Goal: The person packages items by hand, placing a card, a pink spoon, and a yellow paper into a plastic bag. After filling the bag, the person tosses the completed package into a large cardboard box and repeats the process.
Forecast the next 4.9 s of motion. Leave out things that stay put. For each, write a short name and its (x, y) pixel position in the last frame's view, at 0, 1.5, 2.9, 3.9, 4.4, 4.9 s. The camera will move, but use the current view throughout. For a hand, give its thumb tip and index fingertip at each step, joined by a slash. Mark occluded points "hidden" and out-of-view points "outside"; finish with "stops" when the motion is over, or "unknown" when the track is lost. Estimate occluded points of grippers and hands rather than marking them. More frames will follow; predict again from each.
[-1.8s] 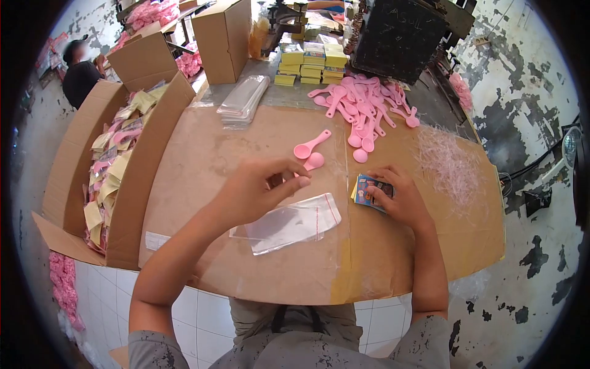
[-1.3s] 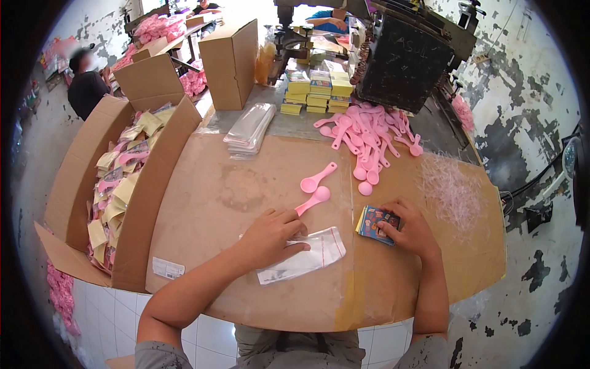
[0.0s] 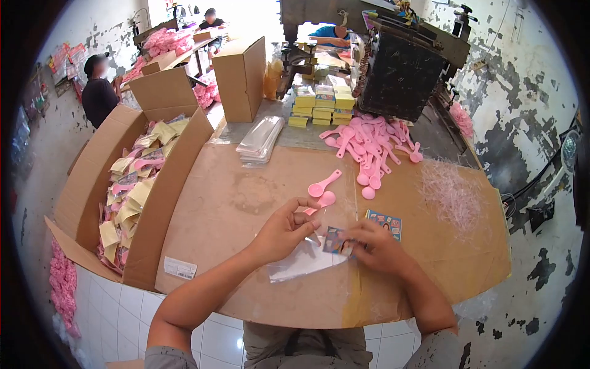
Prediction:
blue picture card with yellow back: (340, 242) (320, 230) (310, 255) (324, 252) (313, 260) (318, 263)
pink plastic spoon: (324, 184) (324, 184) (322, 244) (324, 266) hidden hidden
clear plastic bag: (309, 240) (303, 249) (311, 253) (320, 251) (310, 255) (317, 261)
left hand: (319, 224)/(318, 211) (312, 225)/(316, 204) (319, 236)/(325, 228) (315, 240)/(328, 222) (312, 233)/(318, 212) (316, 240)/(322, 215)
right hand: (354, 246)/(347, 236) (332, 217)/(327, 209) (332, 224)/(320, 207) (328, 222)/(329, 213) (323, 219)/(323, 209) (376, 188)/(378, 186)

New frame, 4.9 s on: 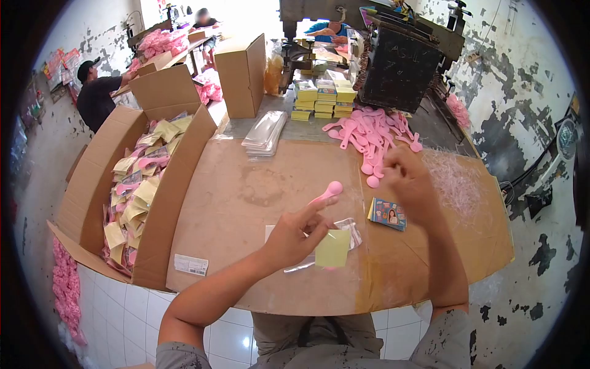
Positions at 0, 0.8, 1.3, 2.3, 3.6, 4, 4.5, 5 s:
blue picture card with yellow back: (333, 248) (334, 239) (338, 231) (339, 230) hidden hidden hidden hidden
blue picture card with yellow back: (388, 214) (388, 214) (388, 214) (388, 214) (391, 208) (353, 226) (366, 204) (339, 224)
clear plastic bag: (333, 244) (334, 236) (338, 230) (339, 231) hidden hidden hidden hidden
clear plastic bag: hidden hidden hidden hidden (321, 243) (319, 224) (326, 234) (326, 240)
left hand: (330, 225)/(334, 202) (327, 214)/(331, 200) (329, 216)/(333, 206) (327, 220)/(333, 211) (319, 228)/(320, 220) (319, 218)/(319, 212) (325, 224)/(326, 210) (331, 232)/(335, 211)
right hand: (385, 172)/(386, 171) (350, 226)/(342, 210) (354, 216)/(352, 209) (356, 215)/(349, 203) (398, 205)/(401, 197) (358, 228)/(352, 220) (372, 206)/(371, 193) (352, 220)/(349, 210)

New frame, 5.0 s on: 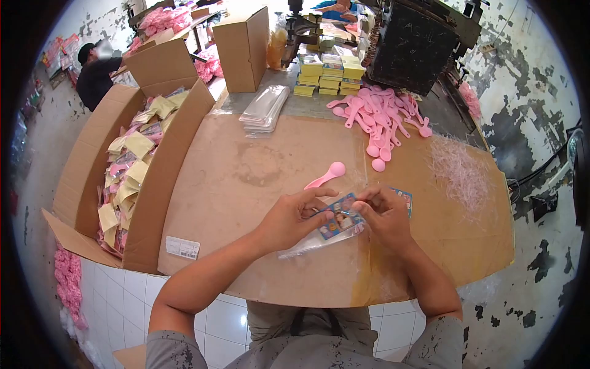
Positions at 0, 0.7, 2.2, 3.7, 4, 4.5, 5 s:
blue picture card with yellow back: (338, 216) (317, 216) (333, 235) (332, 232) (338, 224) stops
pink plastic spoon: (326, 176) (359, 175) hidden (326, 253) (330, 245) (331, 247) (331, 251)
clear plastic bag: (324, 227) (316, 217) (333, 231) (331, 229) (337, 223) stops
left hand: (330, 218)/(335, 196) (322, 204)/(326, 185) (327, 221)/(339, 209) (323, 199)/(327, 176) (325, 200)/(332, 185) (324, 211)/(332, 200) (322, 212)/(329, 204)
right hand: (353, 207)/(352, 196) (363, 164)/(365, 138) (354, 205)/(351, 193) (381, 215)/(378, 192) (354, 209)/(346, 194) (358, 206)/(352, 203) (359, 209)/(353, 203)

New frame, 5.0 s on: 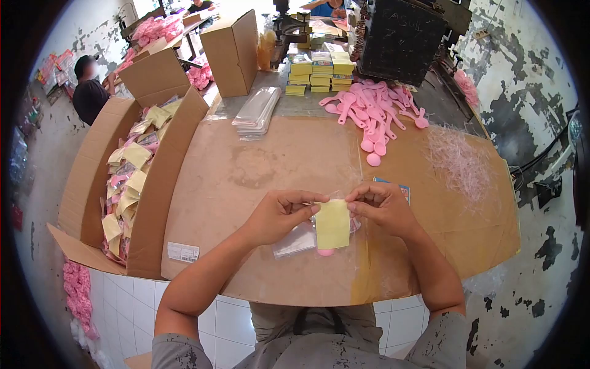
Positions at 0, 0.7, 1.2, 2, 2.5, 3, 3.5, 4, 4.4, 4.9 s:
blue picture card with yellow back: (333, 224) (329, 208) hidden hidden hidden hidden hidden hidden hidden hidden
blue picture card with yellow back: (398, 190) (398, 190) (390, 196) (353, 211) (355, 208) (355, 198) (326, 211) (311, 214) (311, 211) (308, 218)
pink plastic spoon: (325, 250) (322, 238) hidden hidden hidden hidden hidden hidden hidden hidden
clear plastic bag: (332, 225) (328, 210) hidden hidden hidden hidden hidden hidden hidden hidden
pile of pink plastic spoons: (374, 108) (374, 108) (374, 108) (374, 108) (374, 108) (374, 108) (374, 108) (372, 106) (370, 110) (351, 126)
left hand: (315, 210)/(323, 202) (316, 212)/(324, 192) (314, 208)/(310, 187) (318, 214)/(314, 204) (309, 210)/(308, 199) (319, 207)/(320, 201) (322, 213)/(324, 201) (315, 204)/(317, 186) (315, 206)/(318, 191) (315, 208)/(318, 195)
right hand: (352, 206)/(346, 200) (351, 203)/(345, 190) (396, 193)/(397, 183) (357, 207)/(358, 197) (360, 203)/(360, 193) (359, 197)/(360, 180) (344, 207)/(342, 193) (375, 114)/(375, 107) (368, 109)/(372, 99) (370, 145)/(372, 139)

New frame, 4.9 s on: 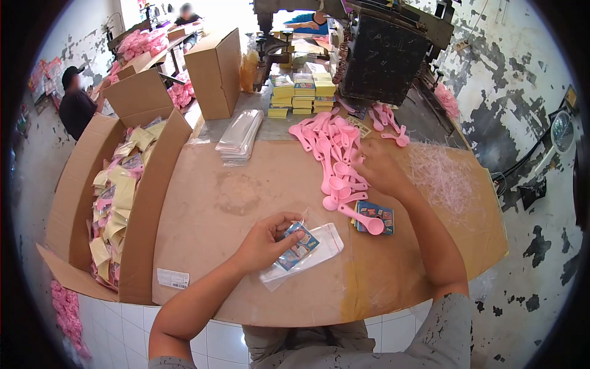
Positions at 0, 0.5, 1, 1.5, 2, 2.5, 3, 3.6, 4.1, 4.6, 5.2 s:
blue picture card with yellow back: (295, 246) (298, 249) (305, 265) (298, 276) (319, 259) (308, 282) (313, 277) (313, 261) (316, 261) (317, 258) (322, 258)
pink plastic spoon: (362, 220) (335, 221) (334, 224) (299, 280) (312, 250) hidden hidden (313, 239) stops
clear plastic bag: (292, 251) (294, 255) (303, 266) (302, 270) (318, 254) (308, 273) (312, 272) (313, 258) (316, 257) (316, 255) (321, 255)
left hand: (301, 234)/(304, 221) (304, 238)/(308, 224) (314, 249)/(320, 237) (313, 249)/(322, 236) (317, 264)/(322, 230) (308, 256)/(310, 223) (306, 250)/(312, 225) (305, 233)/(311, 224) (304, 233)/(310, 227) (303, 232)/(309, 225) (302, 237)/(312, 225)
right hand: (353, 169)/(354, 162) (337, 227)/(335, 213) (335, 216)/(347, 190) (329, 245)/(320, 233) (346, 241)/(336, 234) (317, 239)/(315, 227) (377, 197)/(381, 195) (422, 192)/(421, 171) (329, 237)/(325, 227) (334, 231)/(332, 225) (339, 230)/(331, 224)

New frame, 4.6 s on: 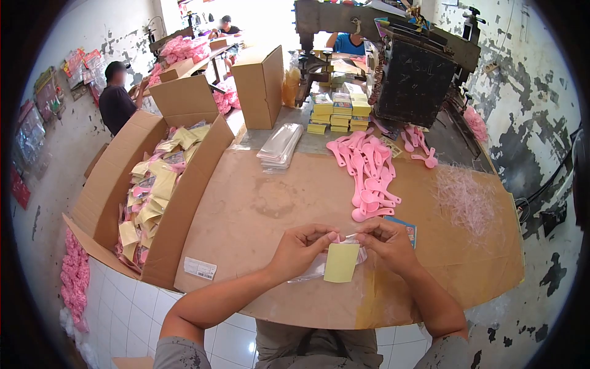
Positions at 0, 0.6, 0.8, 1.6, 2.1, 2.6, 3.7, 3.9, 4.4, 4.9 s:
blue picture card with yellow back: (341, 262) (345, 262) (344, 262) (344, 260) (342, 255) (209, 140) hidden hidden hidden hidden
blue picture card with yellow back: (402, 231) (402, 231) (402, 231) (402, 231) (402, 231) (402, 231) (369, 246) (356, 257) (366, 225) (360, 241)
pink plastic spoon: (336, 240) (338, 240) (338, 239) (338, 237) (335, 232) (202, 148) hidden hidden hidden hidden
clear plastic bag: (341, 258) (345, 258) (344, 258) (344, 257) (342, 251) (209, 141) hidden hidden hidden hidden
left hand: (331, 235)/(337, 231) (330, 240)/(340, 231) (328, 235)/(339, 231) (333, 238)/(340, 230) (329, 232)/(335, 222) (199, 170)/(218, 152) (332, 247)/(328, 240) (329, 236)/(326, 230) (334, 246)/(335, 227) (335, 247)/(339, 228)
right hand: (360, 238)/(358, 233) (364, 238)/(358, 232) (366, 239)/(359, 235) (362, 240)/(359, 234) (356, 249)/(353, 224) (401, 221)/(399, 204) (381, 245)/(380, 238) (370, 257)/(363, 251) (379, 232)/(380, 213) (378, 235)/(376, 225)

